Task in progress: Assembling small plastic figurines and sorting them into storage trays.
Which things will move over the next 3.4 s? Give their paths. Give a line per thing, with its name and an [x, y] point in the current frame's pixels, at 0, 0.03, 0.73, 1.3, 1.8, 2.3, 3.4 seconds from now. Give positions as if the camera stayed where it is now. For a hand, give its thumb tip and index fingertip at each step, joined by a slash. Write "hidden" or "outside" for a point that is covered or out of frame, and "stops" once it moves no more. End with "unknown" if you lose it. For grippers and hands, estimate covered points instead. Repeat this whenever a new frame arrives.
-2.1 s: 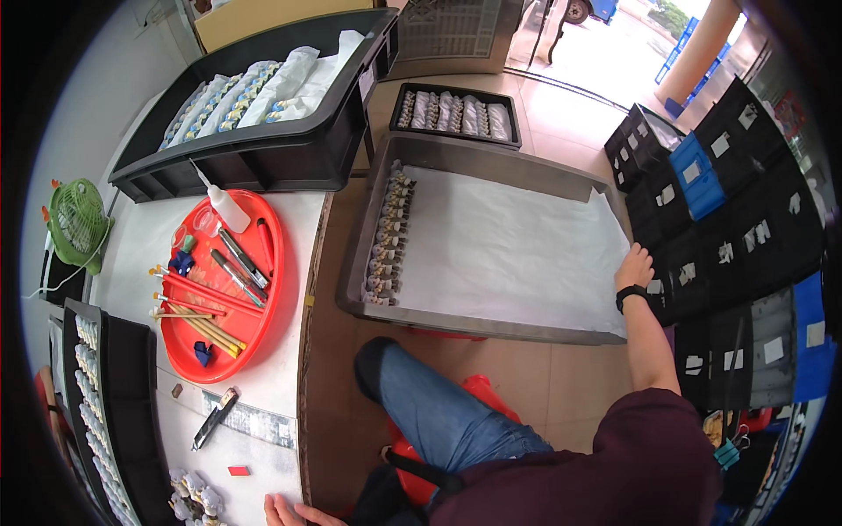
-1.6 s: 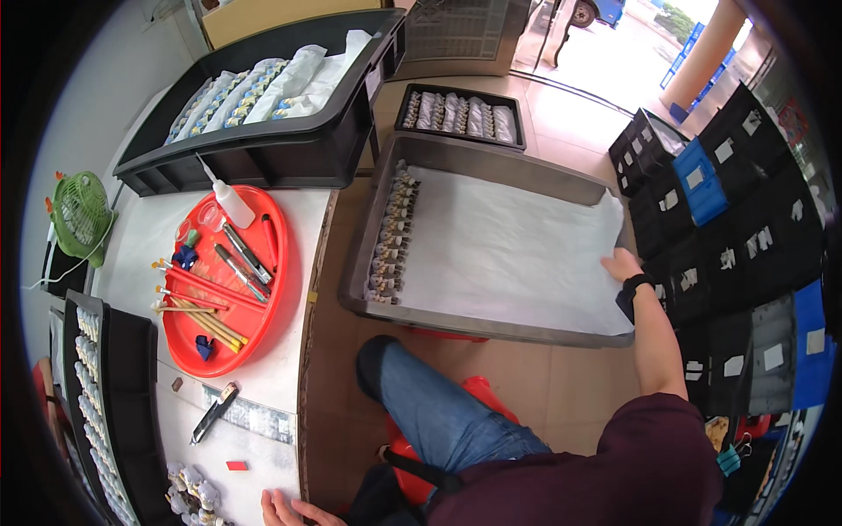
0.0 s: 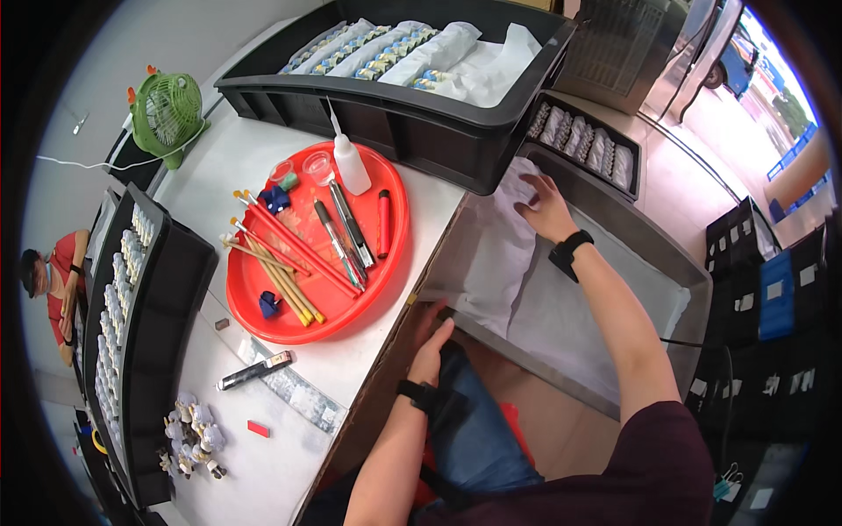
white foam liner sheet: [553, 283] [554, 283] [525, 283] [545, 281] [546, 284] [554, 247] [495, 382]
blue-haired plastic figurine: [166, 462] [166, 462] [166, 462] [166, 462] [166, 462] [166, 462] [218, 506]
left hand: [447, 322]/[437, 300] [451, 320]/[440, 297] [418, 306]/[402, 292] [402, 308]/[391, 299] [417, 396]/[403, 375] [388, 507]/[379, 493] [220, 506]/[218, 495]
right hand: [527, 207]/[531, 184] [518, 203]/[522, 176] [516, 142]/[512, 128] [546, 201]/[549, 192] [527, 202]/[539, 197] [498, 242]/[491, 265] [263, 499]/[247, 486]

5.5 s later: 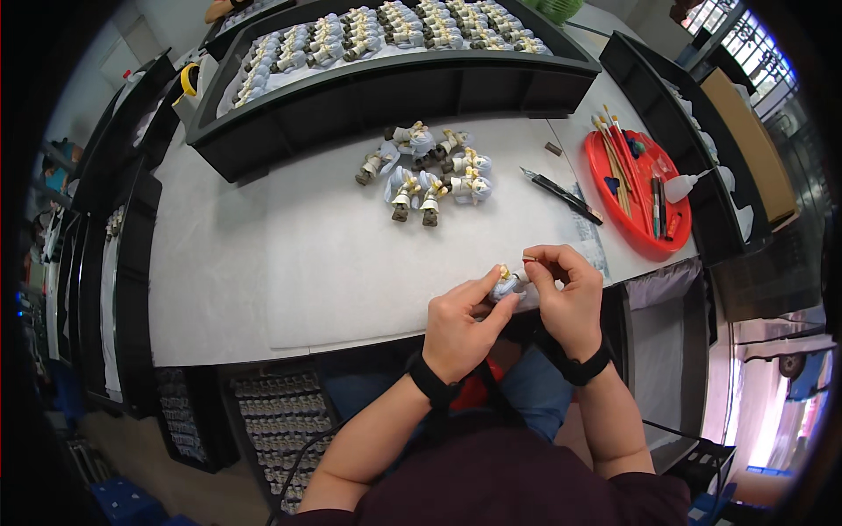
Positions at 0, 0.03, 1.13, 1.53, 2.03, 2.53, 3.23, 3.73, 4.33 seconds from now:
small red and gray sanding block: [529, 262] [525, 266] [510, 258] hidden hidden hidden hidden [541, 203] [541, 203]
blue-haired plastic figurine: [507, 285] [506, 286] [499, 276] [525, 271] hidden hidden hidden [481, 271] [467, 296]
left hand: [511, 301]/[502, 268] [511, 301]/[501, 268] [510, 291]/[496, 262] [521, 287]/[511, 266] [528, 276]/[513, 274] [531, 278]/[516, 275] [521, 271]/[512, 249] [457, 281]/[454, 238] [433, 289]/[444, 264]
right hand: [531, 262]/[530, 251] [529, 264]/[528, 253] [522, 259]/[521, 251] [538, 254]/[536, 245] [537, 241]/[535, 232] [564, 230]/[563, 220] [549, 192]/[549, 183] [532, 280]/[515, 289] [499, 312]/[485, 298]

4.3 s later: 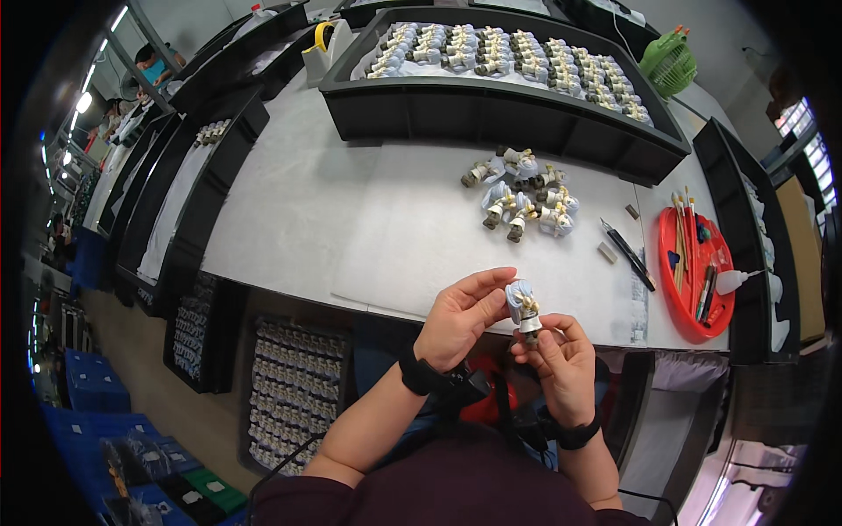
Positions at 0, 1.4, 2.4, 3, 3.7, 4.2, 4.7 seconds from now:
blue-haired plastic figurine: [524, 310] [520, 312] [531, 318] [559, 362] [633, 403] [623, 388] hidden
left hand: [498, 293]/[515, 276] [496, 293]/[510, 282] [506, 301]/[521, 292] [542, 351]/[561, 332] [551, 345]/[568, 328] [546, 342]/[561, 325] [553, 349]/[568, 334]
right hand: [546, 332]/[538, 318] [533, 344]/[547, 320] [535, 351]/[557, 341] [573, 374]/[567, 345] [631, 412]/[641, 401] [618, 399]/[623, 392] [621, 396]/[622, 392]

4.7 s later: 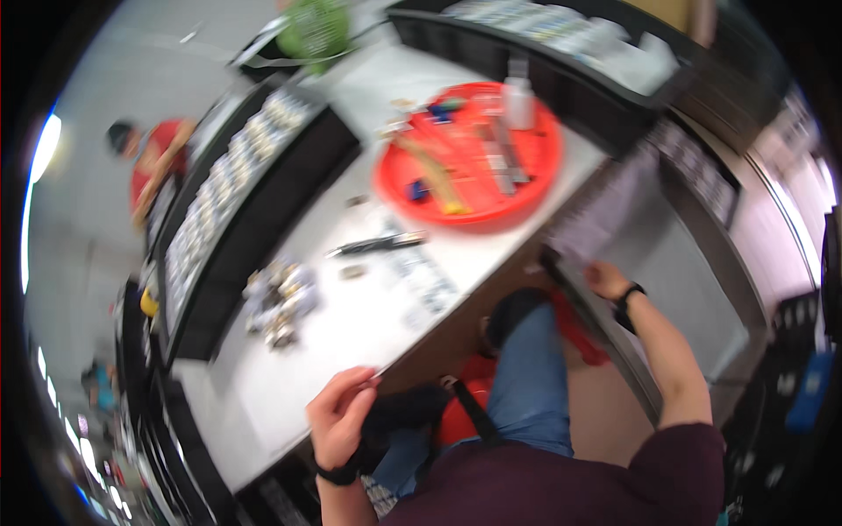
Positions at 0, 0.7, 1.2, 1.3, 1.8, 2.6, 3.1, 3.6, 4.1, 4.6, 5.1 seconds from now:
blue-haired plastic figurine: hidden [251, 292] [225, 362] [247, 402] [295, 411] [302, 414] [302, 413] [305, 419] [300, 420] [301, 416] [308, 414]
left hand: [366, 397]/[365, 376] [269, 291]/[259, 273] [250, 348]/[246, 321] [268, 388]/[266, 354] [303, 398]/[306, 374] [308, 394]/[315, 375] [310, 395]/[312, 377] [317, 402]/[309, 385] [313, 403]/[308, 379] [312, 403]/[310, 375] [316, 402]/[322, 373]
right hand: [587, 281]/[585, 275] [584, 244]/[584, 231] [396, 350]/[393, 335] [358, 366]/[352, 355] [349, 411]/[344, 383] [353, 404]/[353, 395] [357, 402]/[356, 392] [359, 412]/[357, 395] [356, 415]/[352, 394] stops

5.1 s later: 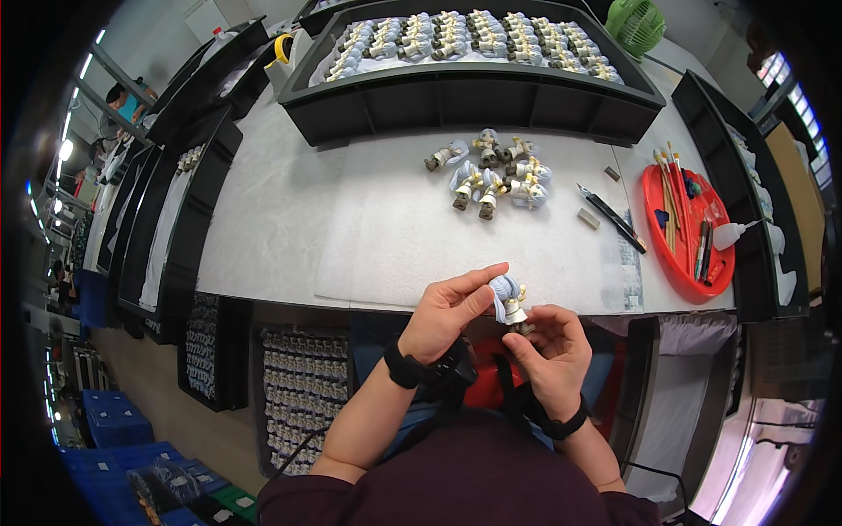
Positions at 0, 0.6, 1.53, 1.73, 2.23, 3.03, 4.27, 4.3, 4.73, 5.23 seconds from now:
blue-haired plastic figurine: [509, 302] [518, 322] [638, 361] [634, 357] [635, 359] hidden hidden hidden hidden hidden
blue-haired plastic figurine: [464, 185] [464, 185] [464, 185] [464, 185] [464, 185] [464, 185] [478, 259] [480, 259] [488, 247] [495, 247]
left hand: [489, 291]/[505, 269] [506, 319]/[526, 292] [500, 290]/[509, 271] [501, 289]/[509, 270] [505, 294]/[513, 273] [539, 308]/[547, 290] [483, 264]/[487, 224] [481, 261]/[485, 223] [466, 247]/[479, 221] [476, 250]/[479, 224]
right hand: [511, 339]/[534, 309] [533, 339]/[537, 309] [640, 372]/[647, 363] [636, 368]/[642, 359] [635, 369]/[644, 362] [643, 372]/[649, 363] [494, 291]/[494, 257] [493, 290]/[494, 257] [505, 273]/[504, 251] [519, 264]/[508, 252]

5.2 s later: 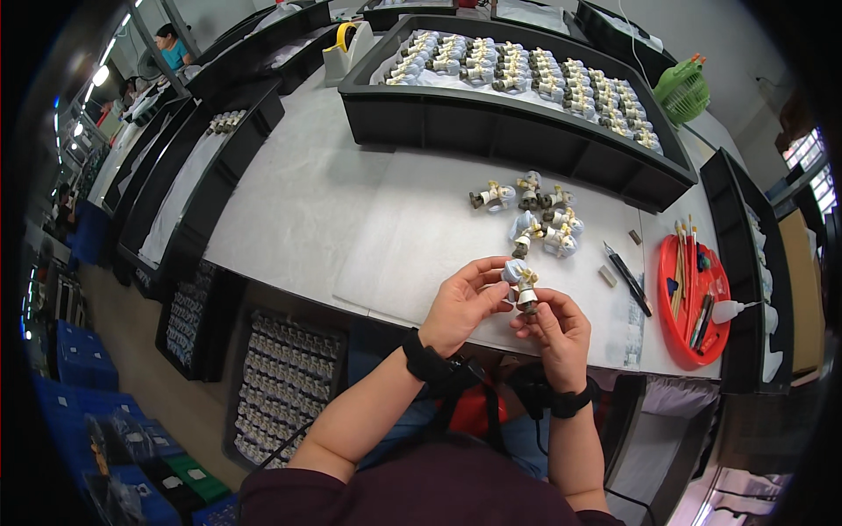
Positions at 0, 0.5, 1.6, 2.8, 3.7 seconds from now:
blue-haired plastic figurine: [521, 287] [515, 291] [521, 293] [513, 303] [635, 417]
left hand: [505, 286]/[511, 261] [503, 287]/[513, 262] [499, 283]/[507, 264] [494, 306]/[506, 279] [466, 280]/[475, 260]
right hand: [541, 307]/[533, 293] [527, 318]/[537, 293] [515, 327]/[537, 292] [514, 326]/[524, 320] [623, 426]/[634, 419]

